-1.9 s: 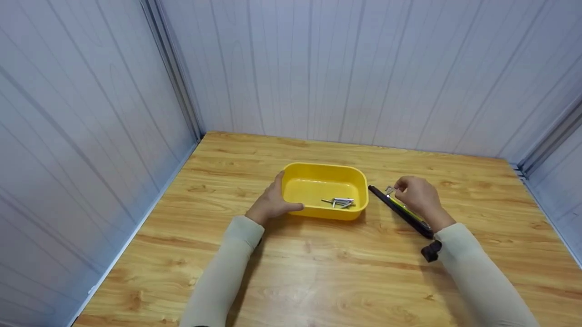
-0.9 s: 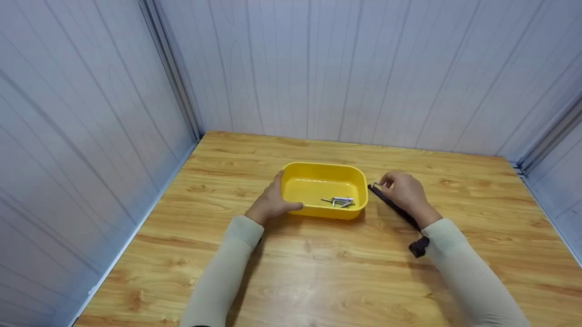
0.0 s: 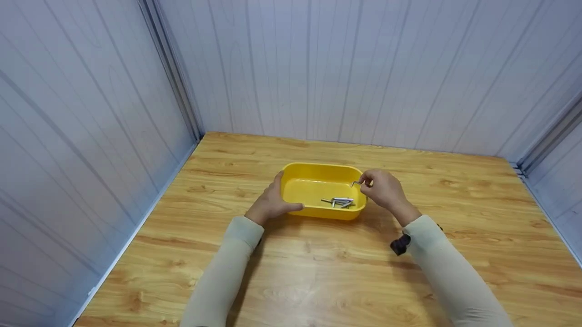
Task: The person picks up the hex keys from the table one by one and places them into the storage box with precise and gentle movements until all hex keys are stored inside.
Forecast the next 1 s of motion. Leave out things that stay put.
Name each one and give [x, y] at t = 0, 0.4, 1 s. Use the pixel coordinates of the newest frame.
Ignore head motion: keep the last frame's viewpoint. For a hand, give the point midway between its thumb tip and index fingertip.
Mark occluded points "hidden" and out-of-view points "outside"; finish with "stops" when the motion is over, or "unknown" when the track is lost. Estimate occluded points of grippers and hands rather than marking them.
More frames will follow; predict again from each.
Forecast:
small silver hex key: [357, 183] [349, 185] [336, 189]
right hand: [359, 185] [350, 187] [336, 191]

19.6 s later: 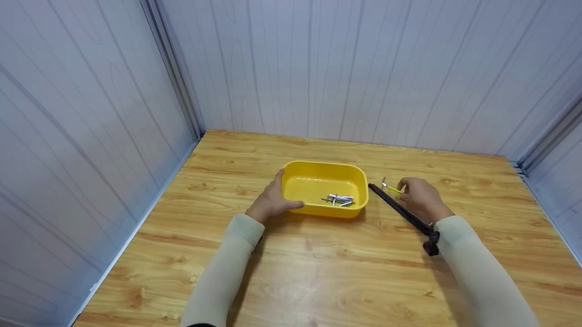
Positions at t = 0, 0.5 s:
long yellow-green hex key: [397, 191] [384, 183]
right hand: [397, 192] [384, 183]

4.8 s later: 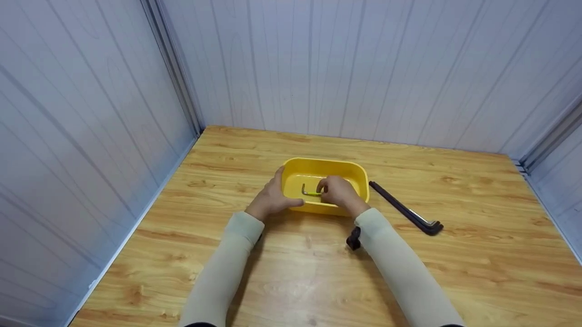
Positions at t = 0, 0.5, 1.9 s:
right hand: [317, 193] [318, 193] [317, 177]

